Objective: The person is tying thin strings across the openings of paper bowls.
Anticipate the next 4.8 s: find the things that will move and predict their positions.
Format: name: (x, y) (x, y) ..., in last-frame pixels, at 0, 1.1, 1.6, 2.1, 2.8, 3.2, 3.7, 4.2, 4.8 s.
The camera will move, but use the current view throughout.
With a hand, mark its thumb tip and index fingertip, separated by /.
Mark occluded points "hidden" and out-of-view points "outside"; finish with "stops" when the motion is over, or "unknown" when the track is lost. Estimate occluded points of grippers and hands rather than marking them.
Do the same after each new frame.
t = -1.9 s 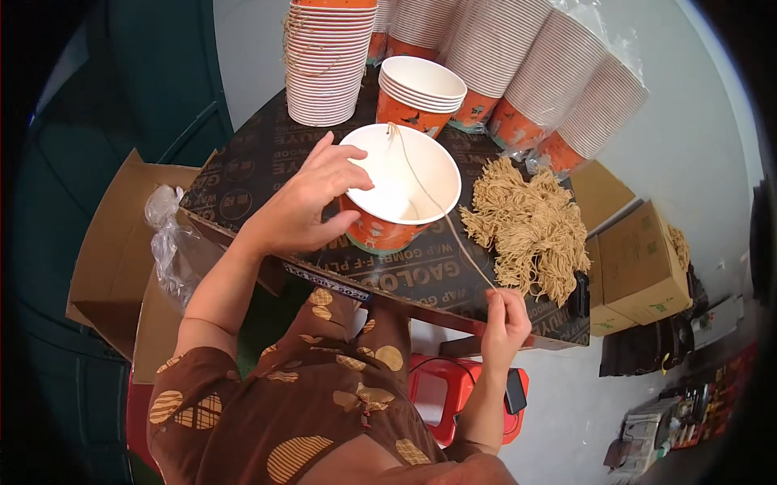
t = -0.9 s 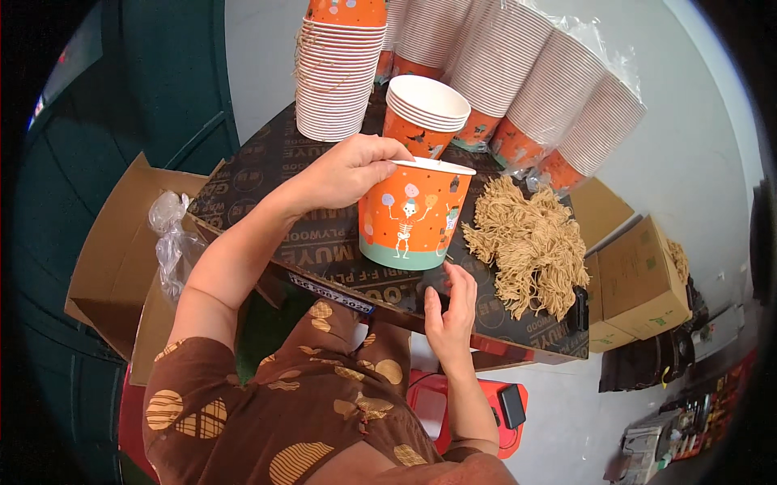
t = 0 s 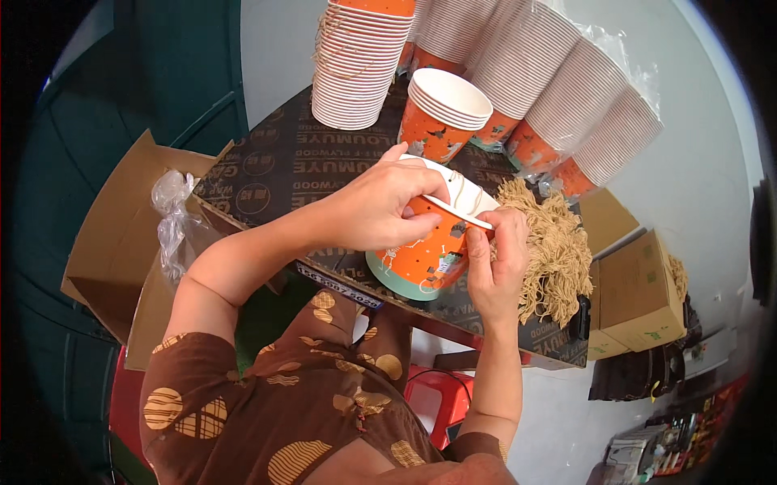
orange paper bowl: (430, 236) (442, 224) (448, 242) (449, 238) (433, 216) (435, 206) stops
thin tan string: (459, 194) (486, 214) (500, 240) (500, 244) (466, 188) stops
left hand: (434, 224)/(435, 207) (398, 262)/(406, 254) (386, 291)/(391, 291) (389, 292)/(388, 292) (390, 270)/(401, 266) (414, 244)/(428, 234) (400, 312)/(405, 298) (387, 315)/(400, 302) (388, 313)/(394, 306)
right hand: (466, 229)/(478, 223) (435, 274)/(438, 271) (421, 300)/(416, 290) (411, 300)/(409, 294) (455, 257)/(450, 253) (462, 269)/(457, 263) (411, 310)/(404, 308) (399, 315)/(393, 313) (397, 312)/(389, 315)

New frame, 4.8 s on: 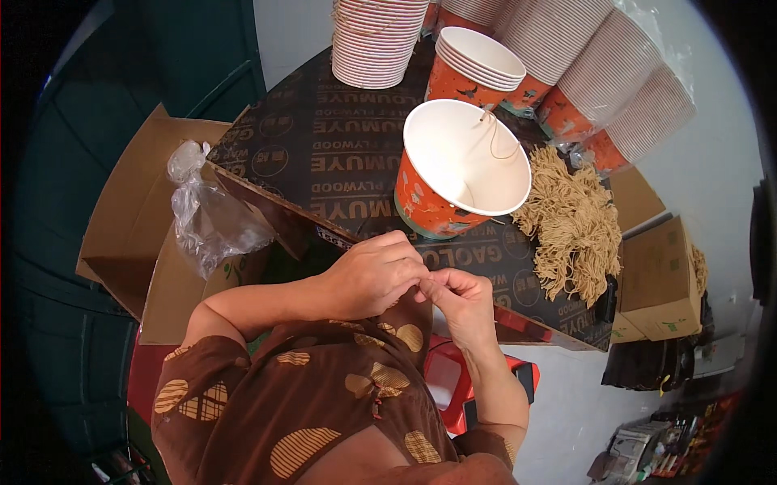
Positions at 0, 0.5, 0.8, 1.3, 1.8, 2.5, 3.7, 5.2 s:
orange paper bowl: (461, 167) (461, 167) (461, 167) (461, 167) (461, 167) (461, 167) (442, 163) (457, 173)
thin tan string: (499, 152) (499, 152) (499, 152) (499, 152) (499, 152) (499, 152) (536, 140) (514, 178)
left hand: (413, 282)/(420, 274) (410, 285)/(413, 279) (409, 286)/(409, 279) (284, 194)/(283, 196) (139, 167)/(135, 174) (135, 152)/(122, 135) (399, 196)/(395, 185) (453, 279)/(455, 265)
right hand: (423, 281)/(414, 284) (432, 279)/(415, 285) (427, 285)/(410, 286) (468, 275)/(458, 260) (512, 264)/(506, 252) (502, 263)/(496, 251) (634, 206)/(607, 159) (457, 284)/(487, 228)

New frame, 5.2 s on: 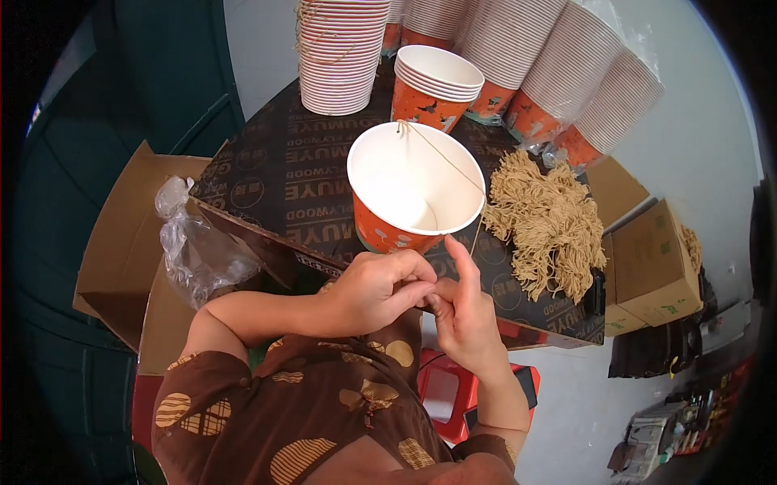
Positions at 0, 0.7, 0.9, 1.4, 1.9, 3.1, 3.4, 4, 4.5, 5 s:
thin tan string: (474, 186) (476, 189) (478, 190) (476, 189) (473, 187) (471, 186) (473, 186) (471, 187) (469, 173) (474, 205)
left hand: (425, 290)/(426, 276) (407, 281)/(418, 256) (377, 260)/(389, 233) (384, 157)/(391, 146) (425, 206)/(439, 202) (441, 229)/(427, 229) (446, 212)/(426, 219) (436, 223)/(426, 222) (452, 217)/(447, 220) (458, 218)/(457, 216)
right hand: (431, 295)/(453, 237) (439, 284)/(445, 283) (449, 268)/(453, 268) (450, 259)/(454, 259) (446, 249)/(453, 252) (444, 246)/(452, 247) (448, 250)/(454, 249) (455, 238)/(456, 227) (461, 222)/(459, 210) (493, 229)/(497, 199)

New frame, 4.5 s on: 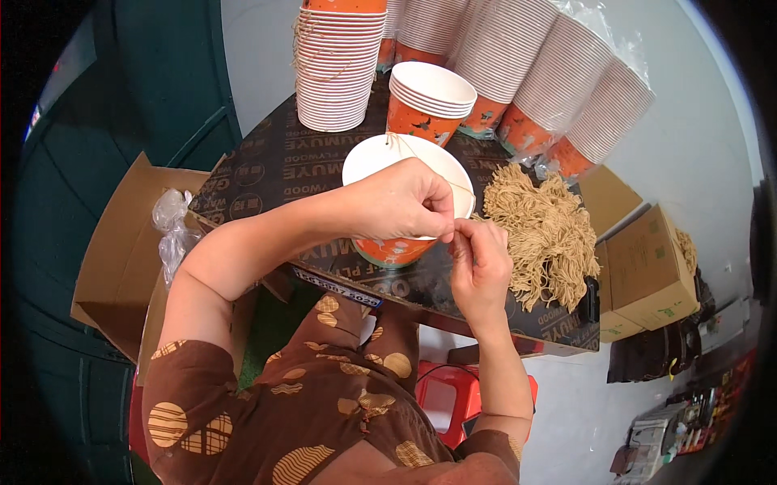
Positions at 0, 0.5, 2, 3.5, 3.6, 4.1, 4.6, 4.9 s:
thin tan string: (461, 189) (467, 221) (461, 216) (453, 220) stops
left hand: (446, 233)/(441, 236) (452, 233)/(451, 231) (450, 235)/(446, 229) (443, 222)/(439, 216) stops
right hand: (454, 237)/(453, 226) (485, 243)/(489, 214) (461, 234)/(467, 226) (455, 231)/(456, 221) (454, 229)/(455, 221) (448, 232)/(446, 223) (446, 232)/(449, 227) (454, 231)/(456, 227)

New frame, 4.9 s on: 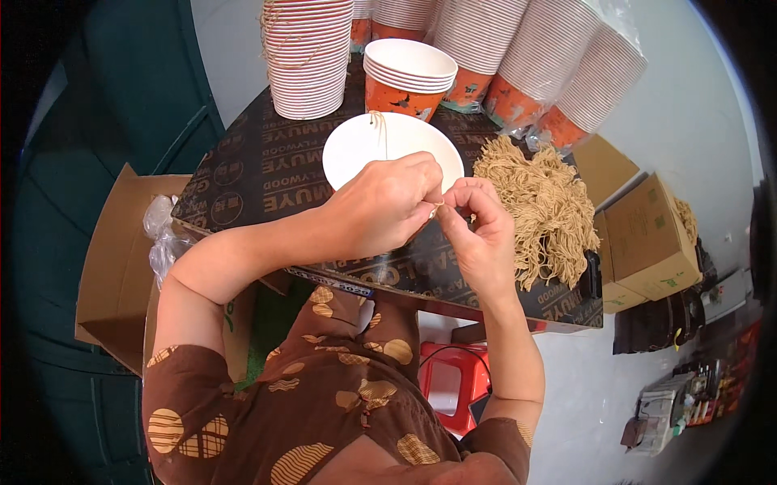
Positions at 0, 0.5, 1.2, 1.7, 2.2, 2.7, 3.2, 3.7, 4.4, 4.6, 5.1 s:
thin tan string: (436, 206) (435, 205) (431, 210) (429, 214) (428, 211) (429, 198) (431, 201) (431, 203) (431, 184) (431, 187) (437, 192)
left hand: (426, 204)/(422, 200) (420, 199)/(418, 196) (419, 188)/(413, 190) (411, 190)/(404, 188) (419, 184)/(412, 186) (422, 189)/(422, 185) (430, 192)/(440, 185) (417, 201)/(428, 194) (412, 227)/(415, 221) (413, 225)/(414, 219) (420, 210)/(418, 203)
right hand: (440, 212)/(442, 209) (445, 229)/(450, 221) (443, 230)/(438, 227) (441, 237)/(442, 235) (442, 226)/(445, 220) (435, 220)/(440, 215) (432, 221)/(436, 220) (435, 221)/(441, 220) (439, 217)/(446, 215) (435, 218)/(441, 215) (431, 221)/(433, 216)

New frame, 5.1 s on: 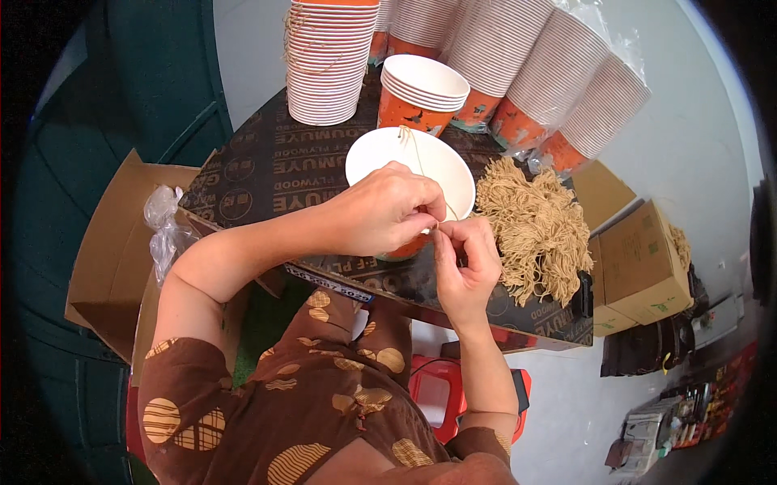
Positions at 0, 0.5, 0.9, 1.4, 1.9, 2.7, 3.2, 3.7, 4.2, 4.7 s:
orange paper bowl: (408, 190) (409, 189) (409, 190) (410, 191) (410, 192) (410, 192) (412, 192) (413, 193) (248, 123) outside
thin tan string: (446, 206) (445, 200) (450, 201) (448, 191) (457, 189) (456, 187) (457, 181) (457, 181) (298, 125) outside
left hand: (429, 221)/(428, 214) (421, 225)/(426, 220) (424, 236)/(431, 223) (422, 228)/(424, 223) (421, 224)/(420, 221) (420, 222)/(419, 223) (364, 119)/(369, 121) (359, 163)/(335, 181) (230, 81)/(220, 84) outside
right hand: (437, 233)/(440, 228) (443, 234)/(442, 236) (442, 232)/(443, 234) (451, 240)/(454, 235) (458, 239)/(464, 239) (461, 236)/(467, 239) (493, 276)/(493, 268) (507, 294)/(498, 300) (502, 297)/(494, 301) (501, 299)/(495, 303)

